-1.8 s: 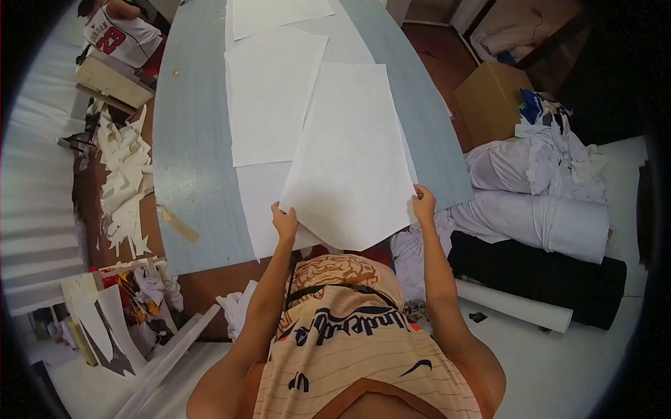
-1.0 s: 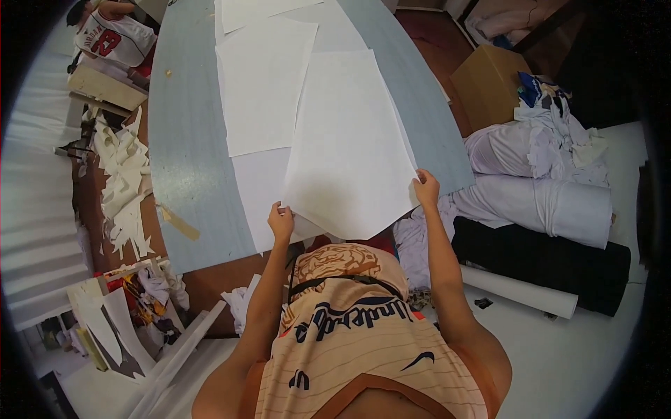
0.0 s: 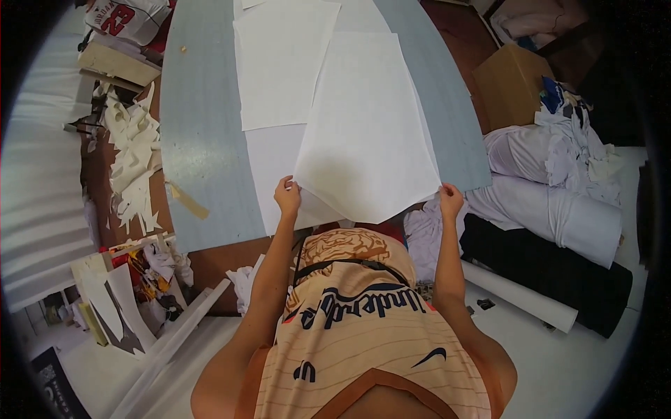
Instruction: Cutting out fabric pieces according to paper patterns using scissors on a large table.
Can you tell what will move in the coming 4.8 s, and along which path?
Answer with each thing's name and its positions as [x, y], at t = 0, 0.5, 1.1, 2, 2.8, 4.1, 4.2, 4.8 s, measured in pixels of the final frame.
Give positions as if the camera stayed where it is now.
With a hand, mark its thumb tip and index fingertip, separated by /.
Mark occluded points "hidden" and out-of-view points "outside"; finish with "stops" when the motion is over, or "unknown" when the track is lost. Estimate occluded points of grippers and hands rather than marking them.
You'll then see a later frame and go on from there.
white paper pattern with pointed end: [365, 124] [365, 123] [365, 123] [375, 99] stops
left hand: [294, 182]/[292, 177] [294, 182]/[292, 177] [293, 179]/[291, 175] [260, 204]/[259, 202] [191, 313]/[193, 311] [144, 237]/[148, 235] [149, 239]/[153, 236] [171, 244]/[175, 244]
right hand: [441, 187]/[445, 183] [443, 184]/[446, 179] [442, 185]/[445, 180] [396, 161]/[396, 157] [166, 255]/[166, 245] [216, 255]/[223, 248] [215, 254]/[223, 246] [232, 199]/[239, 192]

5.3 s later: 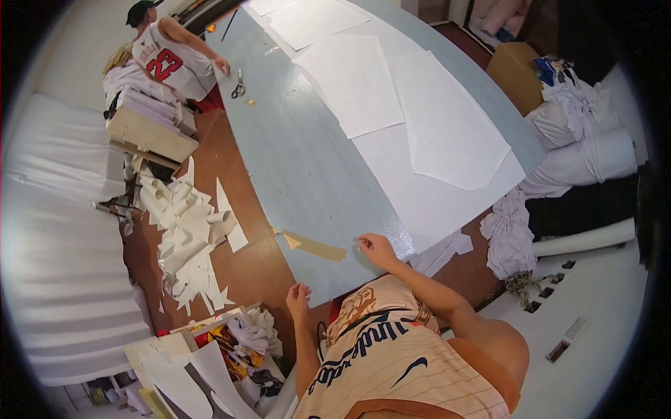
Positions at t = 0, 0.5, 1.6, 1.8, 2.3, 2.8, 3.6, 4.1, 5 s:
white paper pattern with pointed end: [446, 120] [446, 120] [446, 120] [446, 120] [446, 120] [437, 120] [440, 133] [442, 159] [440, 157]
large black-handled scissors: [239, 86] [239, 86] [242, 95] [270, 121] [363, 191] [447, 194] [453, 209] [439, 213] [437, 201]
left hand: [300, 283]/[302, 283] [277, 226]/[273, 220] [263, 162]/[258, 154] [258, 163]/[255, 156] [328, 149]/[332, 151] [411, 154]/[405, 158] [418, 172]/[417, 177] [418, 206]/[417, 211] [413, 201]/[412, 206]
right hand: [361, 243]/[359, 237] [300, 195]/[301, 192] [261, 120]/[266, 115] [288, 162]/[293, 155] [346, 243]/[356, 250] [414, 248]/[419, 255] [419, 258]/[423, 268] [417, 261]/[418, 268] [416, 249]/[417, 254]

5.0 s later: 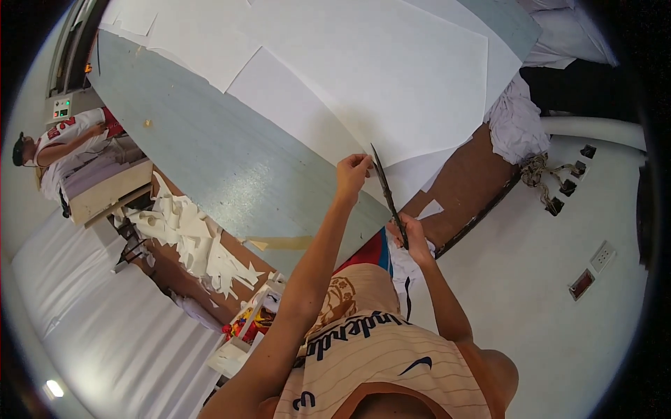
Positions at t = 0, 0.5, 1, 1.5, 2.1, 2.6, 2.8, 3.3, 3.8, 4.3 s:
white paper pattern with pointed end: [388, 68] [381, 72] [377, 72] [374, 74] [365, 65] [352, 64] [351, 63] stops
large black-handled scissors: [389, 197] [388, 195] [376, 174] [364, 151] [337, 123] [309, 109] [299, 103] [271, 93] [319, 179] [315, 234]
thin white paper strip: hidden hidden hidden [355, 146] [352, 138] [350, 141] [354, 146] [348, 148] [271, 244] hidden
left hand: [370, 156]/[371, 160] [366, 155]/[367, 158] [361, 157]/[363, 160] [358, 161]/[360, 166] [363, 171]/[365, 176] [358, 179]/[360, 182] [358, 183]/[361, 188] [360, 198]/[363, 203] [259, 287]/[259, 287] [300, 226]/[310, 224]
right hand: [393, 221]/[396, 229] [389, 222]/[401, 231] [383, 199]/[392, 208] [368, 176]/[386, 181] [347, 148]/[371, 148] [318, 130]/[343, 125] [308, 123]/[332, 118] [278, 112]/[304, 103] [328, 209]/[352, 202] [333, 254]/[339, 240]

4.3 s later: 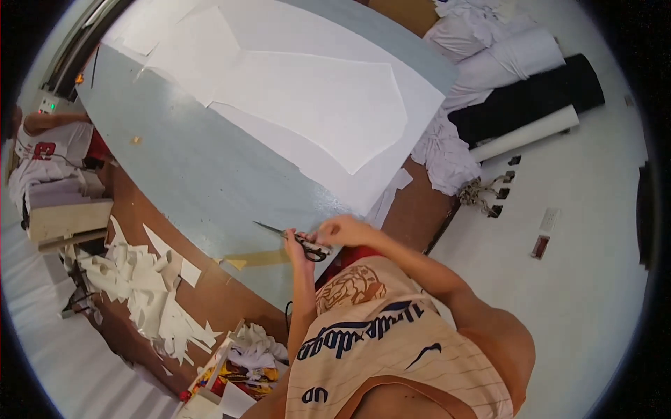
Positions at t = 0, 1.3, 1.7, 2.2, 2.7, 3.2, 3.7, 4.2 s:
white paper pattern with pointed end: [320, 103] [362, 98] [329, 74] [298, 46] [291, 40] [289, 37] [285, 36] [279, 23]
large black-handled scissors: [297, 240] [308, 259] [261, 226] stops
left hand: [283, 232]/[291, 232] [305, 254]/[309, 253] [260, 216]/[265, 219] stops
right hand: [321, 241]/[324, 232] [421, 125]/[425, 127] [389, 110]/[389, 112] [350, 82]/[352, 86] [349, 72]/[352, 77] [348, 71]/[354, 75] [342, 69]/[349, 73] [317, 75]/[334, 62]

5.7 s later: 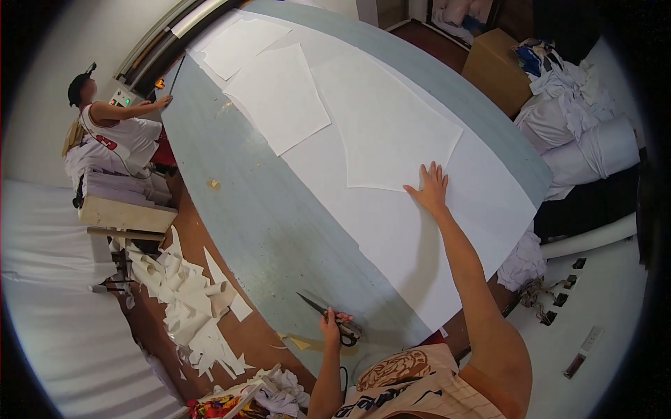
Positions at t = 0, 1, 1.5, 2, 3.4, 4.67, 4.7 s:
large black-handled scissors: [328, 315] [327, 319] [329, 317] [330, 313] [254, 370] [195, 146] [197, 147]
left hand: [330, 309]/[336, 313] [330, 311]/[336, 316] [330, 311]/[337, 315] [332, 308]/[339, 312] [250, 357]/[255, 362] [203, 139]/[203, 146] [204, 141]/[204, 148]

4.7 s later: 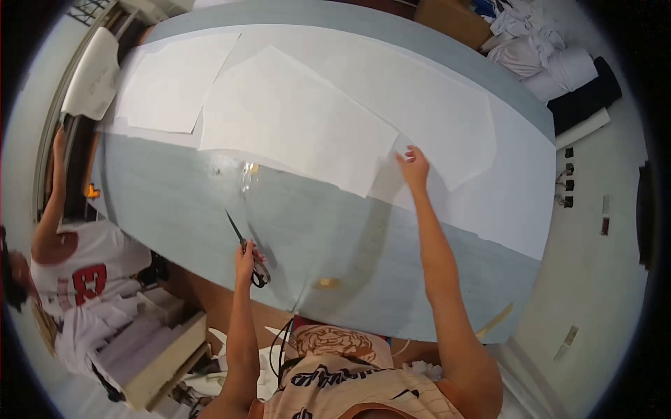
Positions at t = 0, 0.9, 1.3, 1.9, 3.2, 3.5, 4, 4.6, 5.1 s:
white paper pattern panel: [296, 123] [275, 110] [267, 107] [260, 103] [242, 91] stops
large black-handled scissors: [245, 248] [231, 235] [233, 236] [235, 236] [223, 234] [232, 237] stops
left hand: [250, 235]/[255, 243] [238, 229]/[244, 238] [240, 231]/[246, 240] [241, 230]/[247, 239] [231, 229]/[237, 238] [237, 230]/[243, 239] stops
right hand: [397, 149]/[409, 143] [340, 112]/[357, 100] [335, 108]/[349, 94] [338, 102]/[353, 85] [315, 148]/[311, 132] [342, 168]/[340, 147] unknown

